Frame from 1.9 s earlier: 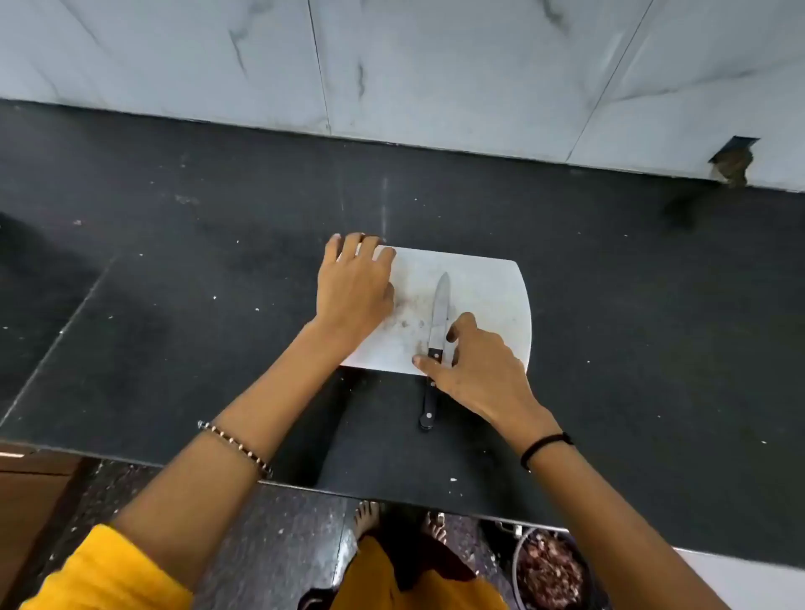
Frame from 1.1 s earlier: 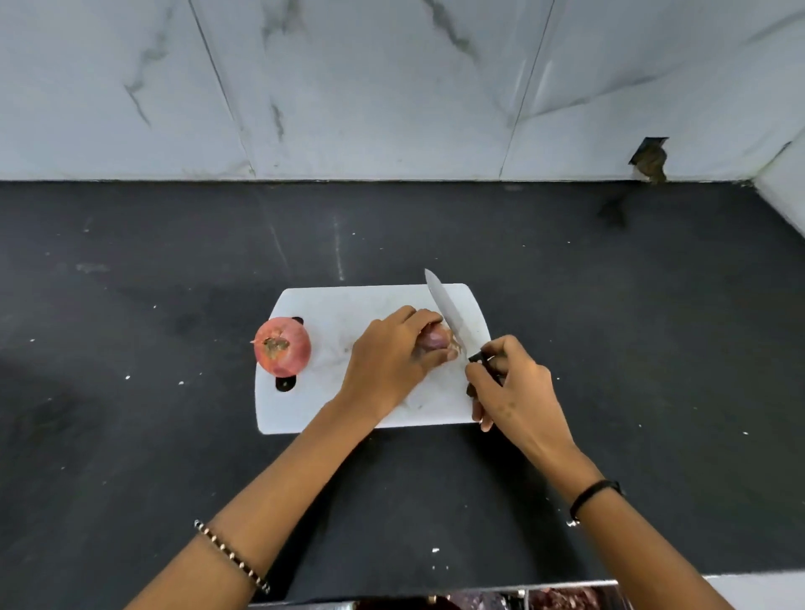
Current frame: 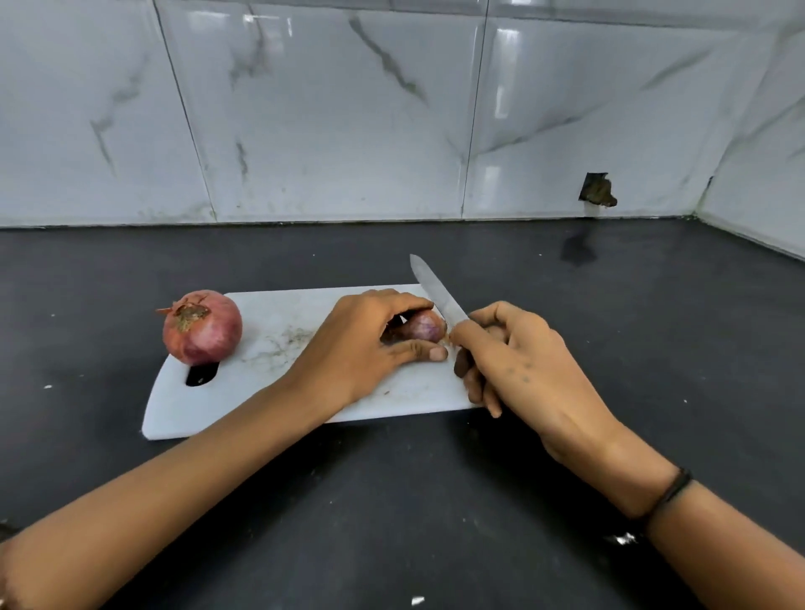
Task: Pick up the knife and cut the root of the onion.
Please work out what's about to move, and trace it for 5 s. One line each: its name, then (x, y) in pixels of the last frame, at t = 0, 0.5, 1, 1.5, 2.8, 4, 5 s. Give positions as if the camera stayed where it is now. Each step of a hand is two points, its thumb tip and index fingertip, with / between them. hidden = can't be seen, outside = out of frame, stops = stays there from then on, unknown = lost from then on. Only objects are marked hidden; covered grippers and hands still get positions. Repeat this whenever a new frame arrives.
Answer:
black-handled kitchen knife: (463, 327) (461, 319) (464, 323) (467, 339) (482, 345) (483, 349) (471, 357)
small red onion: (424, 327) (427, 329) (424, 330) (423, 324) (428, 329) (439, 330) (440, 331)
left hand: (448, 351)/(437, 304) (447, 347)/(438, 316) (444, 347)/(434, 311) (443, 349)/(432, 307) (446, 350)/(430, 310) (449, 337)/(437, 329) (444, 337)/(442, 332)
right hand: (457, 323)/(458, 339) (468, 309)/(461, 338) (471, 311)/(460, 338) (477, 330)/(467, 363) (511, 320)/(480, 371) (485, 356)/(510, 391) (481, 373)/(484, 367)

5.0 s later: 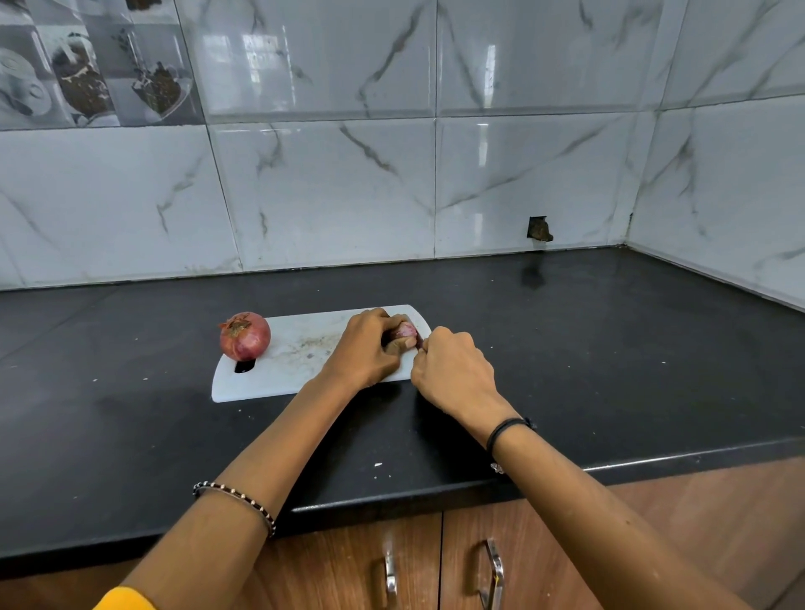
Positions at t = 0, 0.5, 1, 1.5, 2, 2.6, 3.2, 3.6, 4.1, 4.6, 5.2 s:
black-handled kitchen knife: (420, 342) (417, 339) (418, 342) (450, 346) (456, 350) (443, 342) (438, 345) (431, 345) (417, 338) (413, 338) (429, 341)
left hand: (407, 335)/(407, 333) (407, 341)/(407, 324) (408, 340)/(410, 328) (411, 335)/(396, 316) (411, 330)/(402, 304) (417, 340)/(410, 322) (411, 344)/(403, 319) (408, 338)/(403, 323) (406, 337)/(406, 324) (406, 337)/(409, 331) (404, 343)/(400, 321)
right hand: (425, 350)/(431, 350) (435, 357)/(430, 351) (436, 361)/(426, 353) (455, 347)/(457, 353) (466, 352)/(467, 352) (445, 343)/(443, 348) (441, 346)/(431, 328) (439, 350)/(428, 343) (429, 348)/(431, 350) (429, 360)/(418, 348) (431, 344)/(424, 331)

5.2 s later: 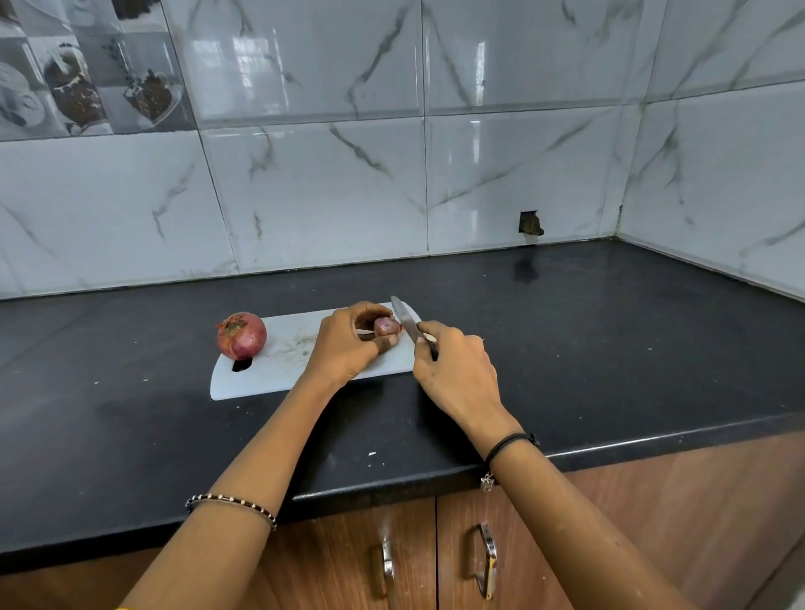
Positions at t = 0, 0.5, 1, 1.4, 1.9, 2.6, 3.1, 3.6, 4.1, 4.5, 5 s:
black-handled kitchen knife: (420, 335) (414, 338) (405, 334) (403, 333) (408, 333) (424, 340) (421, 339) (414, 339) (405, 341) (420, 341) (432, 352)
small red onion: (386, 327) (388, 326) (390, 326) (388, 326) (388, 330) (387, 332) (387, 337) (389, 337) (388, 335) (373, 323) (369, 323)
left hand: (396, 338)/(392, 316) (392, 338)/(394, 317) (394, 338)/(400, 324) (387, 338)/(398, 324) (392, 342)/(399, 326) (390, 326)/(392, 319) (396, 338)/(394, 326) (395, 341)/(398, 324) (391, 339)/(396, 325) (375, 320)/(377, 311) (376, 315)/(370, 311)
right hand: (422, 337)/(415, 325) (419, 340)/(416, 340) (418, 346)/(418, 341) (421, 354)/(408, 348) (427, 357)/(417, 341) (430, 343)/(421, 328) (428, 343)/(420, 327) (422, 346)/(415, 336) (422, 359)/(416, 349) (430, 353)/(423, 337) (436, 358)/(426, 342)

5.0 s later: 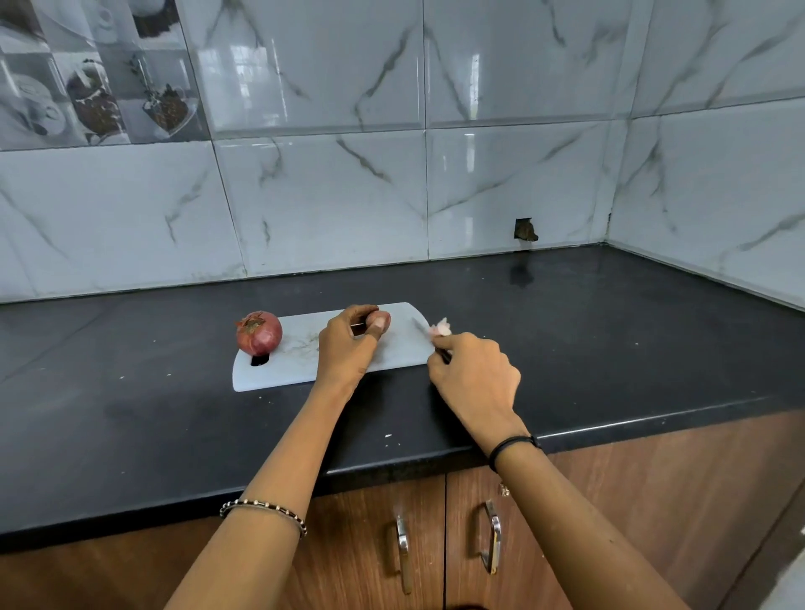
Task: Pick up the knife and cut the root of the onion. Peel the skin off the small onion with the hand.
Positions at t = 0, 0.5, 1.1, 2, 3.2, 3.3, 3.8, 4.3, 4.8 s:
black-handled kitchen knife: (438, 347) (435, 346) (394, 360) stops
small red onion: (379, 321) (381, 321) (394, 315) (451, 276) (453, 279) (454, 274) (455, 274) (459, 277) (460, 279)
onion root end piece: (441, 327) (465, 324) stops
left hand: (386, 313)/(380, 309) (389, 312)/(384, 308) (399, 311)/(396, 309) (450, 256)/(454, 278) (456, 260)/(461, 276) (453, 257)/(464, 276) (457, 285)/(452, 274) (460, 282)/(459, 267) (454, 281)/(451, 277)
right hand: (442, 352)/(433, 338) (435, 346)/(440, 352) (410, 331)/(411, 330) (453, 284)/(455, 266) (452, 287)/(459, 271) (458, 283)/(461, 266) (469, 278)/(461, 271) stops

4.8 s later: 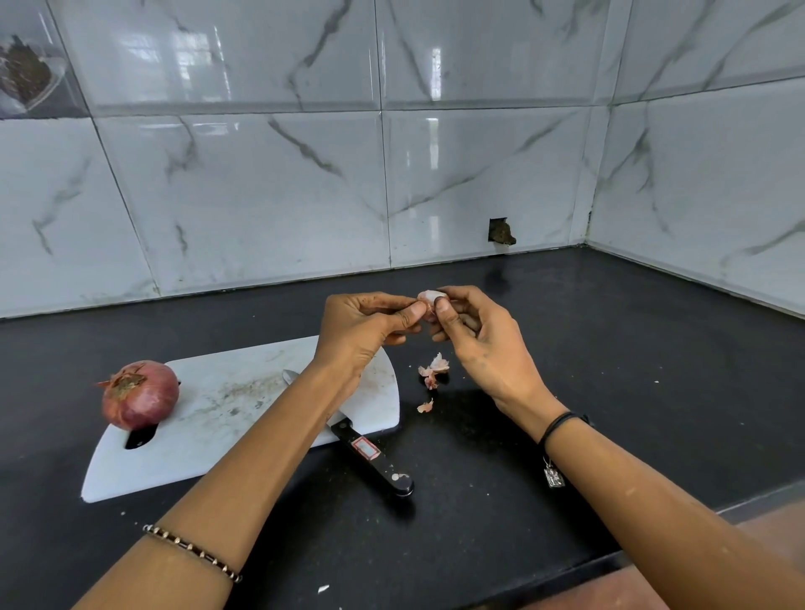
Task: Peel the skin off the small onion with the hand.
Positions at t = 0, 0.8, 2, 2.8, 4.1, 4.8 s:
left hand: (423, 307)/(418, 301) (436, 315)/(427, 293) (437, 310)/(424, 291) (437, 314)/(430, 309) (418, 317)/(417, 308) (400, 307)/(398, 301)
right hand: (438, 302)/(435, 294) (443, 300)/(433, 303) (448, 295)/(437, 299) (448, 297)/(436, 298) (453, 291)/(434, 307) (454, 305)/(446, 307)

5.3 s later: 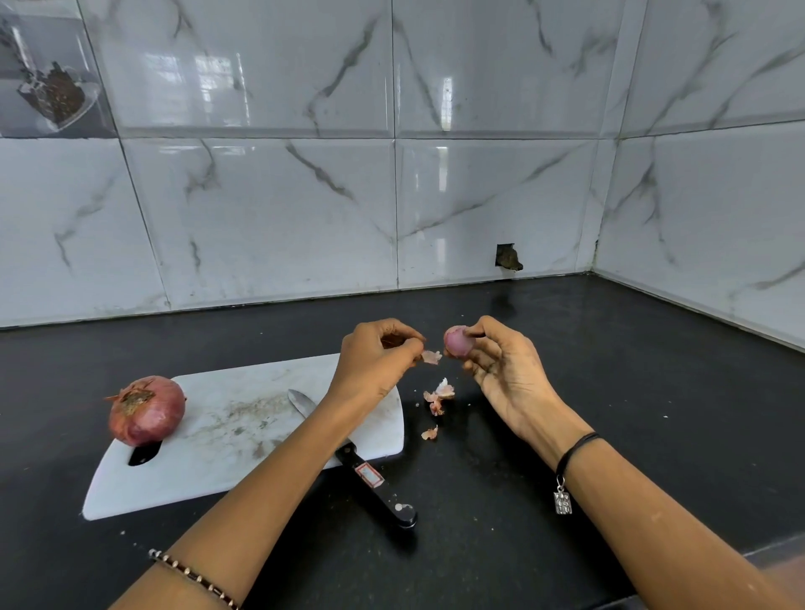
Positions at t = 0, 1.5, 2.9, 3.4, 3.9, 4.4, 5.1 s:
small red onion: (458, 341) (442, 344) (434, 345) (441, 342) (437, 344) (443, 346) (439, 351)
strip of onion skin: (431, 357) (411, 382) stops
left hand: (413, 343)/(425, 338) (437, 330)/(435, 332) (422, 347)/(421, 324) (438, 344)/(425, 324) (420, 336)/(418, 320) (435, 355)/(441, 328) (425, 338)/(434, 325)
right hand: (464, 332)/(462, 331) (442, 342)/(459, 320) (435, 343)/(454, 322) (442, 336)/(454, 326) (439, 336)/(454, 323) (444, 332)/(454, 325) (437, 340)/(453, 321)

